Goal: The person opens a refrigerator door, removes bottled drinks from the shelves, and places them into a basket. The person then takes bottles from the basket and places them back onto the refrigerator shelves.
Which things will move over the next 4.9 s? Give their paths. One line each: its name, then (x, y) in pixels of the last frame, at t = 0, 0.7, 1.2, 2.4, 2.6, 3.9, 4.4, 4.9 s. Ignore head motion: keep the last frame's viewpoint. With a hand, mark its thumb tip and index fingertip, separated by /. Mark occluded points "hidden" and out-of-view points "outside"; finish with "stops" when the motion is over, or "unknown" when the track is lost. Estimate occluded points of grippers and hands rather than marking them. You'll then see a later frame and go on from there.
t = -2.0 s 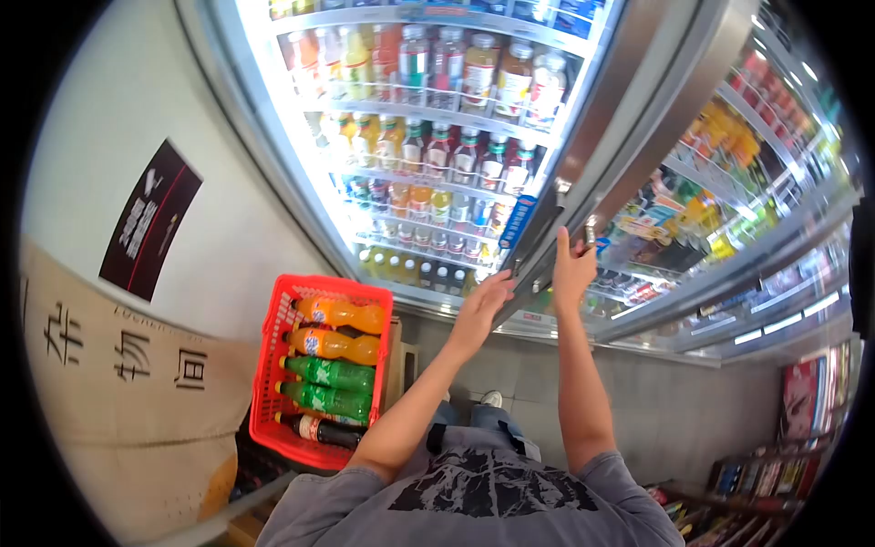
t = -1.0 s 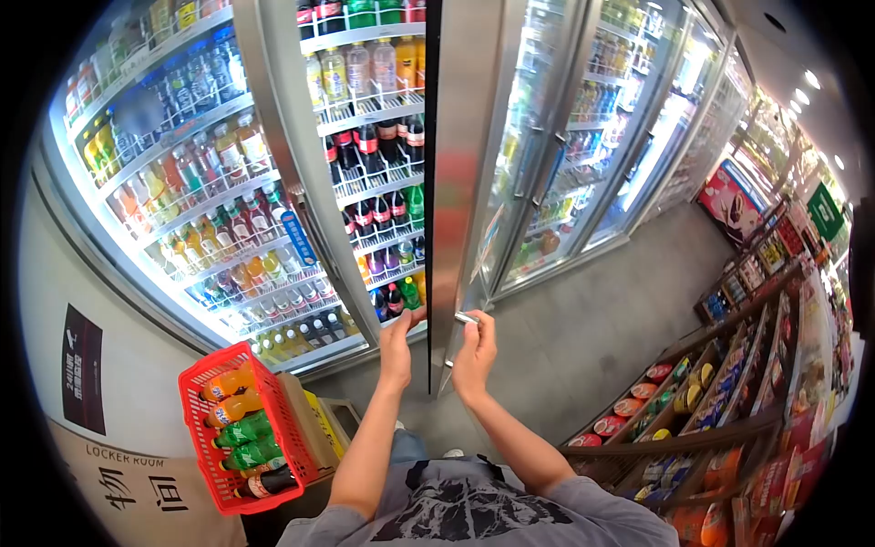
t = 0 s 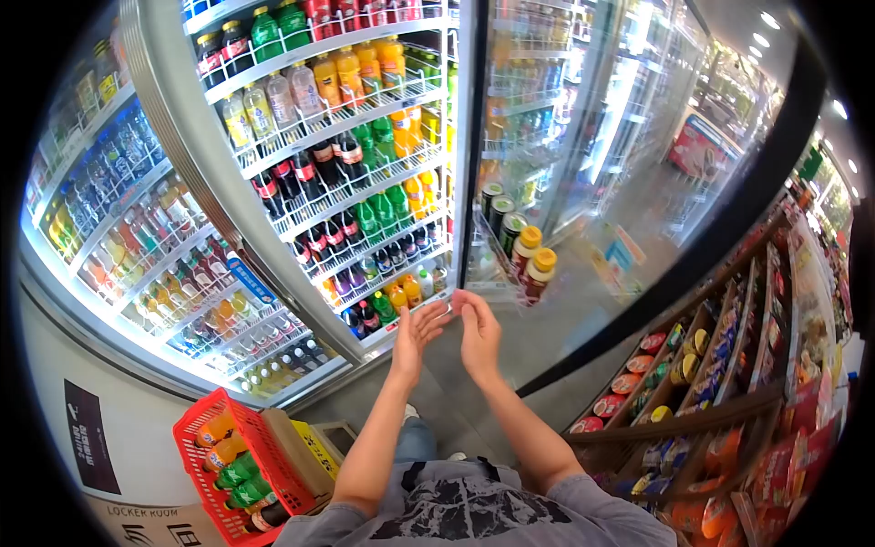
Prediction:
cola bottle with red label and yellow cap: (334, 235) (334, 235) (334, 235) (338, 238) (336, 234) (343, 247) (363, 261) (330, 303)
left hand: (402, 306)/(440, 301) (304, 252)/(323, 250) (309, 237)/(319, 239) (327, 241)/(325, 236) (328, 243)/(326, 237) (336, 248)/(338, 245) (358, 265)/(358, 260) (332, 311)/(325, 303)
right hand: (466, 306)/(458, 295) (346, 236)/(340, 237) (344, 226)/(340, 227) (334, 231)/(336, 221) (335, 228)/(337, 217) (344, 249)/(350, 238) (364, 266)/(371, 249) (336, 306)/(333, 285)

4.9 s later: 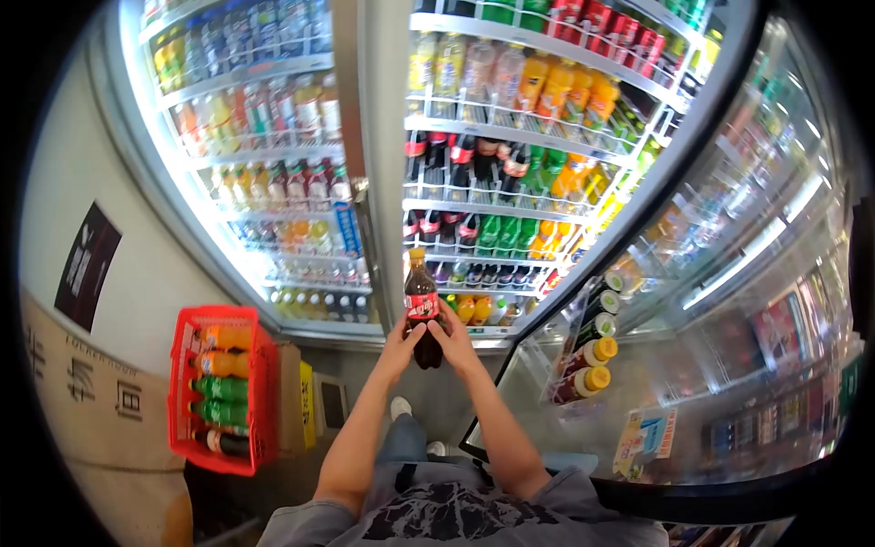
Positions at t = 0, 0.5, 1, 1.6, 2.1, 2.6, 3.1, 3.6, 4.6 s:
glass refrigerator door with drink rack: (656, 321) (656, 321) (656, 321) (656, 321) (656, 321) (656, 321) (656, 321) (656, 321) (522, 183)
cola bottle with red label and yellow cap: (422, 309) (322, 334) (211, 375) (203, 420) (216, 429) (214, 428) (220, 434) stops
left hand: (422, 324)/(417, 307) (316, 358)/(309, 335) (209, 395)/(204, 381) (200, 430)/(195, 429) (216, 438)/(209, 442) (203, 435)/(192, 435) (202, 355)/(200, 345) (332, 278)/(334, 264) (328, 285)/(332, 267)
right hand: (429, 323)/(437, 296) (324, 355)/(328, 319) (212, 387)/(208, 363) (205, 427)/(199, 408) (213, 435)/(209, 419) (212, 425)/(207, 411) (217, 341)/(214, 330) (374, 252)/(384, 239) (356, 216)/(382, 225)

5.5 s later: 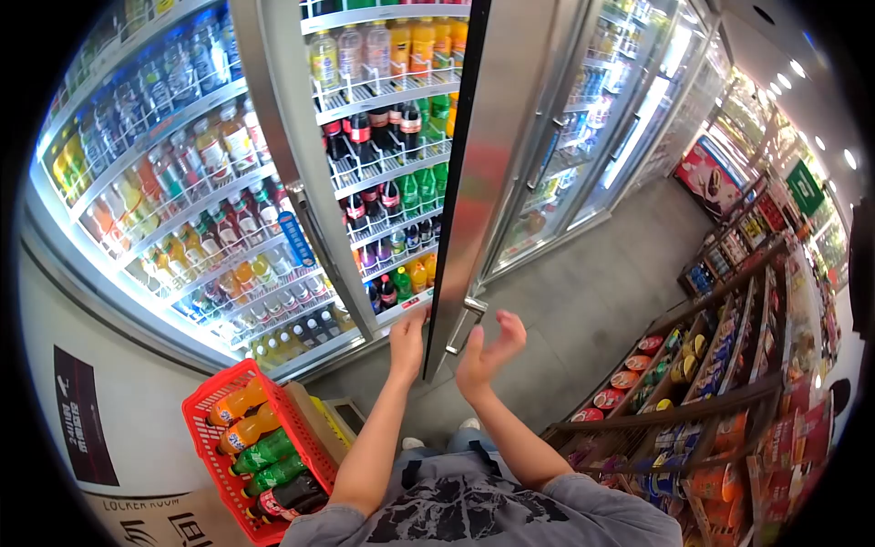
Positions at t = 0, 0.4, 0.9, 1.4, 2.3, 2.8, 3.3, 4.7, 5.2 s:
glass refrigerator door with drink rack: (485, 205) (561, 209) (625, 218) (615, 219) stops
cola bottle with red label and yellow cap: (391, 200) (391, 200) (391, 200) (391, 200) (391, 200) (391, 200) (395, 197) (433, 218) (446, 225)
left hand: (419, 309)/(430, 308) (499, 334)/(510, 336) (589, 336)/(600, 342) (438, 254)/(462, 252) (391, 215)/(405, 219) (387, 189)/(380, 188) (399, 189)/(393, 184) (424, 203)/(419, 192) (448, 246)/(434, 233)
right hand: (486, 324)/(501, 322) (478, 291)/(479, 271) (533, 254)/(519, 251) (489, 228)/(475, 231) (432, 197)/(418, 204) (413, 180)/(404, 185) (413, 182)/(402, 187) (431, 232)/(443, 210) (451, 241)/(457, 215)

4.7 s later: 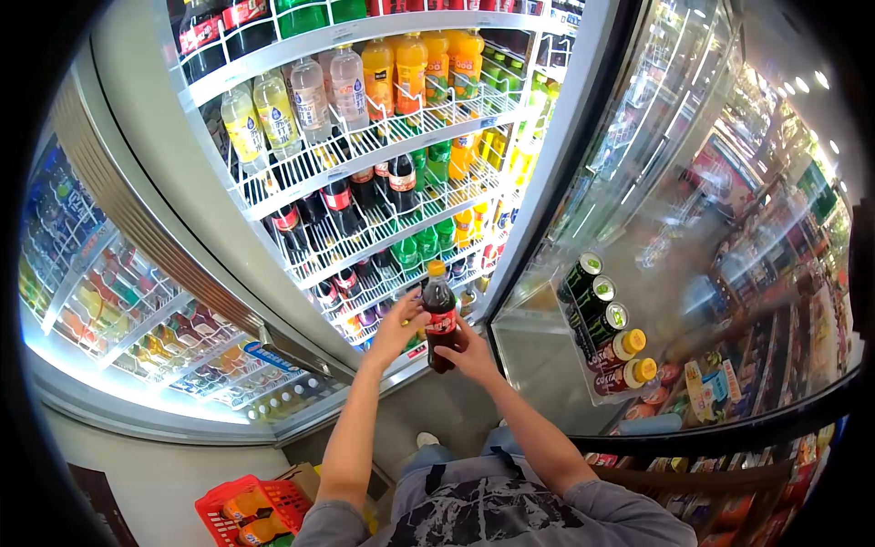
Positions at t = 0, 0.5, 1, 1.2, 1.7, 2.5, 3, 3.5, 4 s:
cola bottle with red label and yellow cap: (439, 317) (456, 337) (408, 407) (376, 449) (282, 511) outside outside stops
left hand: (427, 316)/(419, 292) (460, 383)/(441, 356) (428, 458)/(402, 436) (403, 501)/(369, 479) outside/(282, 540) outside outside outside outside
right hand: (437, 350)/(452, 313) (464, 379)/(470, 333) (431, 457)/(420, 407) (403, 496)/(382, 449) outside/(280, 513) outside outside outside outside

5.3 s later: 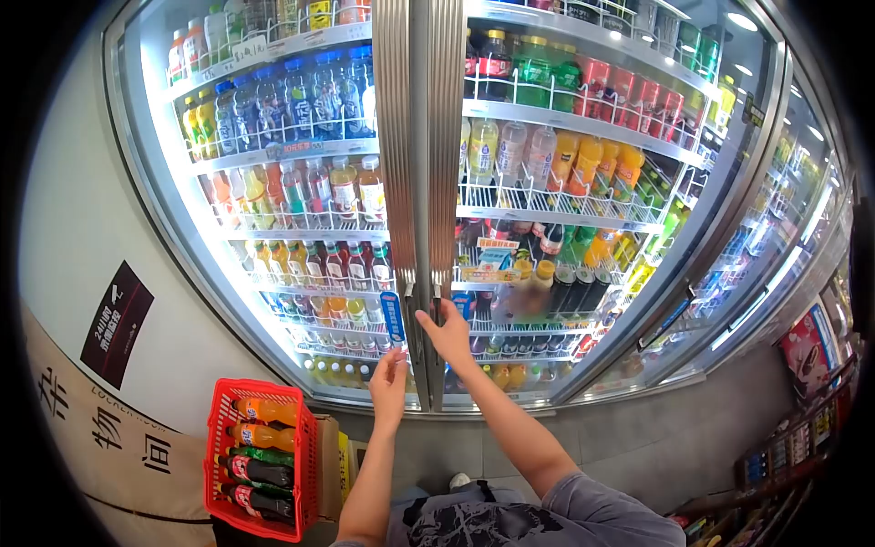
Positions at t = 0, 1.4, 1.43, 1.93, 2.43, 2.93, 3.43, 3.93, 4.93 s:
glass refrigerator door with drink rack: (567, 246) (571, 281) (575, 282) (591, 365) (682, 395) (707, 419) stops
left hand: (404, 363)/(400, 350) (404, 380)/(410, 367) (408, 385)/(414, 372) (467, 471)/(492, 474) (564, 518)/(573, 501) (533, 446)/(563, 450) (496, 341)/(519, 350) (489, 326)/(506, 338) (532, 297)/(525, 292)
right hand: (418, 313)/(436, 302) (450, 367)/(442, 384) (453, 375)/(445, 390) (543, 518)/(554, 521) (579, 531)/(581, 522) (598, 471)/(595, 461) (556, 365)/(545, 360) (543, 340)/(531, 338) (538, 304)/(536, 300)

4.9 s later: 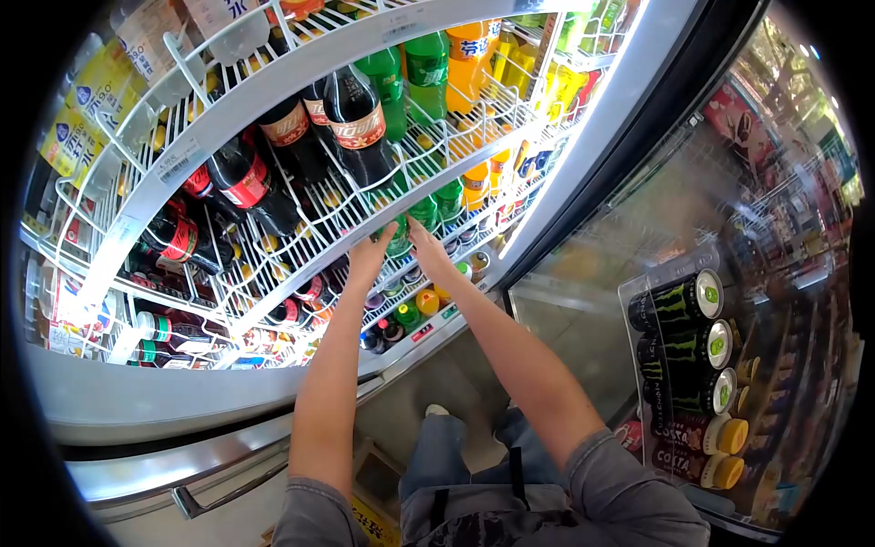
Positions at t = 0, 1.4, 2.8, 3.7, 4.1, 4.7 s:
green Sprite bottle with yellow cap: (394, 235) (416, 367) outside outside outside outside
left hand: (395, 227)/(379, 218) (387, 408)/(380, 345) outside outside outside outside
right hand: (412, 228)/(405, 216) (419, 443)/(451, 366) outside outside outside outside

